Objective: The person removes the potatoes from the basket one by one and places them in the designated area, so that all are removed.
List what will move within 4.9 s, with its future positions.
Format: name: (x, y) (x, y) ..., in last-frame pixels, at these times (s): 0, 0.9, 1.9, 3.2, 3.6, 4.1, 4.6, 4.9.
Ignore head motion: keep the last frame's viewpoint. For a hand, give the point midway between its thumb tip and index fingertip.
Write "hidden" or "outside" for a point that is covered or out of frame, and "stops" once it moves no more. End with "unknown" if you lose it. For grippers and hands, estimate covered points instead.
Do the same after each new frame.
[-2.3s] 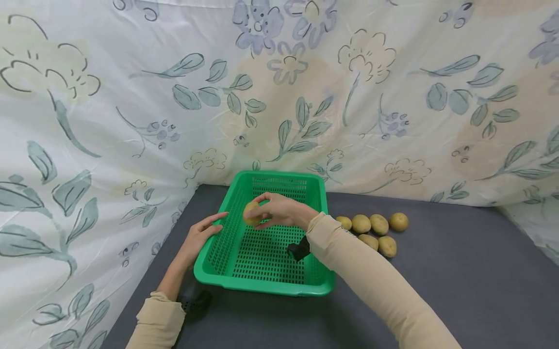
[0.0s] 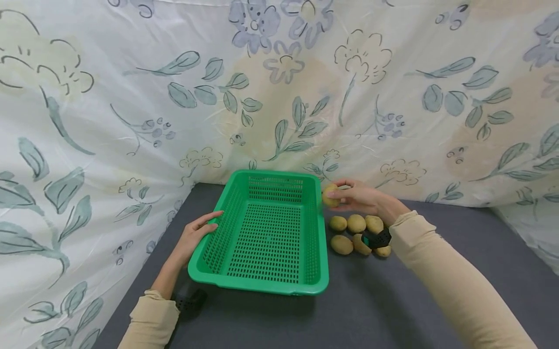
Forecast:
yellow-brown potato: (331, 196) (368, 209) (397, 232) (402, 247) stops
right hand: (331, 191) (370, 204) (400, 225) (404, 244) (401, 245) (402, 240) (419, 232) (430, 236)

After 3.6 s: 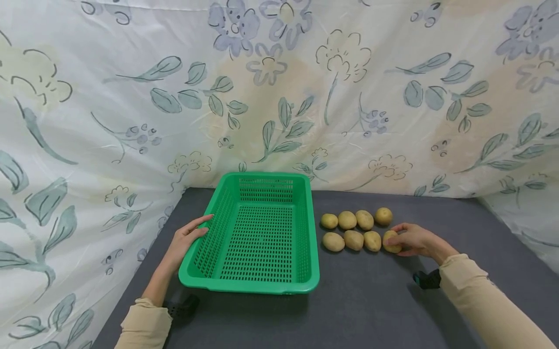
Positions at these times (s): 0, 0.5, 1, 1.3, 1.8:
right hand: (391, 238) (391, 233) (408, 225) (418, 228) (420, 239)

